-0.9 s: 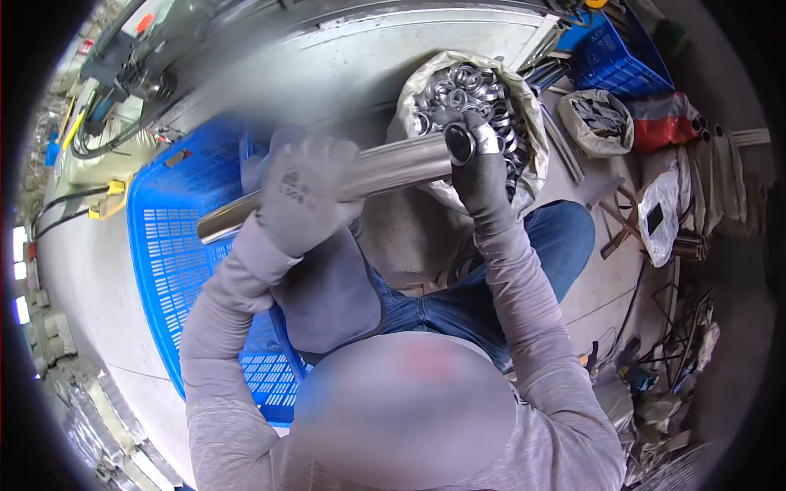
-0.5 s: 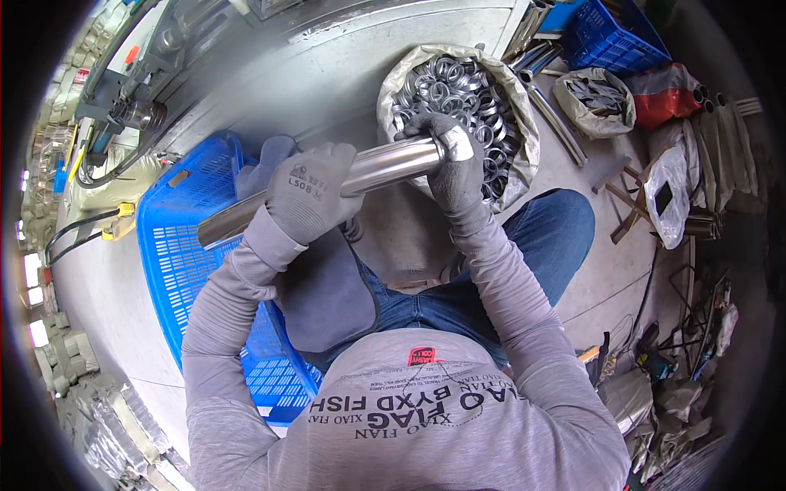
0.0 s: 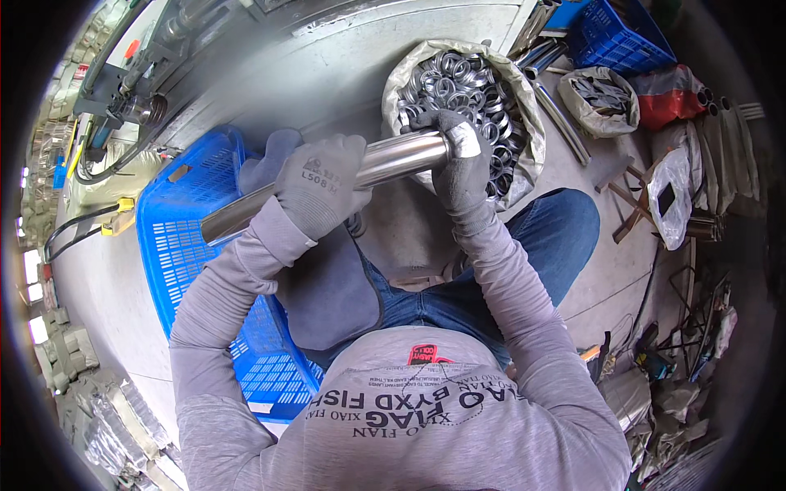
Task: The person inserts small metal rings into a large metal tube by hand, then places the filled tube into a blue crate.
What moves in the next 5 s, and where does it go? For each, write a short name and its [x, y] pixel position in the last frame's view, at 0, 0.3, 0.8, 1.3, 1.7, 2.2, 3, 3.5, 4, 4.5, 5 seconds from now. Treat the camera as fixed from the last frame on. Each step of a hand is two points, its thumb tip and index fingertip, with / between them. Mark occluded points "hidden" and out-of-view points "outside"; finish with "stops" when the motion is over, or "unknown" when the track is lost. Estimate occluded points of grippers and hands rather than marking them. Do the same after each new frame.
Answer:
large shiny metal tube: [324, 180] [321, 184] [331, 115] [299, 91] [318, 182] [330, 183] [330, 181] [293, 58] outside outside outside
small metal ring: [447, 147] [444, 148] [478, 132] [330, 194] [213, 262] [216, 253] [215, 243] [163, 126] hidden hidden hidden
small metal ring: hidden hidden hidden hidden [466, 118] [452, 132] [449, 136] [450, 27] outside outside outside
left hand: [364, 184]/[354, 157] [358, 185]/[352, 160] [352, 199]/[348, 175] [292, 133]/[286, 86] [336, 196]/[324, 158] [350, 201]/[339, 162] [347, 200]/[340, 158] [323, 68]/[328, 14] outside outside outside
right hand: [428, 134]/[425, 119] [455, 125]/[425, 122] [447, 131]/[453, 111] [476, 129]/[491, 109] [482, 107]/[475, 96] [428, 132]/[425, 111] [478, 100]/[432, 102] [529, 116]/[508, 111] [497, 124]/[493, 118] [488, 127]/[486, 121] [484, 126]/[483, 122]

